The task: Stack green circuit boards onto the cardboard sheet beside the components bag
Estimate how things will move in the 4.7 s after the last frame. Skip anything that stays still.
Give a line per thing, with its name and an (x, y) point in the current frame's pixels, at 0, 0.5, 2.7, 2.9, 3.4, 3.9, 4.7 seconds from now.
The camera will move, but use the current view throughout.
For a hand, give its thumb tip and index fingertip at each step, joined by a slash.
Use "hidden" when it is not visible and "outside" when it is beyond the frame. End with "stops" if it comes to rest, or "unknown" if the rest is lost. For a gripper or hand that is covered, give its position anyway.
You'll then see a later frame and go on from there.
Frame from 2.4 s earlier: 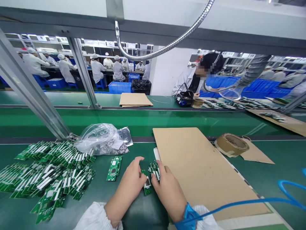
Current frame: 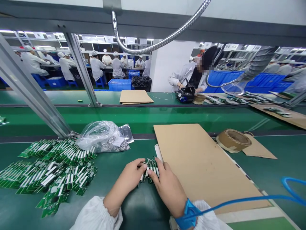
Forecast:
stack of green circuit boards: (152, 169) (151, 167) (195, 127) (195, 127) (195, 127) (196, 128) (197, 131)
right hand: (151, 168)/(155, 159) (148, 169)/(155, 158) (198, 126)/(200, 123) (199, 125)/(200, 123) (197, 126)/(201, 123) (199, 125)/(202, 124) (202, 129)/(205, 128)

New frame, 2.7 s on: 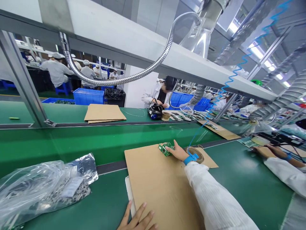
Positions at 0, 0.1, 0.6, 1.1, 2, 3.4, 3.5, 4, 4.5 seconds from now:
clear plastic bag of components: (43, 190) (43, 190) (43, 190) (43, 190) (43, 190) (82, 180) (84, 181) (90, 192) (91, 188)
right hand: (168, 147)/(169, 144) (169, 147)/(170, 144) (168, 147)/(170, 144) (169, 146)/(171, 145) (172, 150)/(173, 149) (89, 162)/(88, 160) (94, 163)/(93, 161) (94, 173)/(93, 173) (95, 170)/(96, 164)

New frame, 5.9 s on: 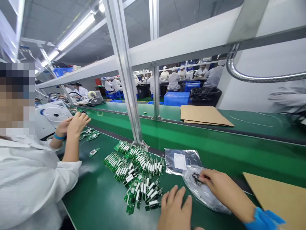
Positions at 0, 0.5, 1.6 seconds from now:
clear plastic bag of components: (203, 188) (204, 185) (209, 181)
green circuit board: (153, 205) (158, 194) (164, 186)
left hand: outside/(191, 196) (158, 189)/(161, 186) (162, 167)/(163, 179)
right hand: (201, 176)/(202, 184) (203, 173)/(203, 176) (218, 167)/(214, 167)

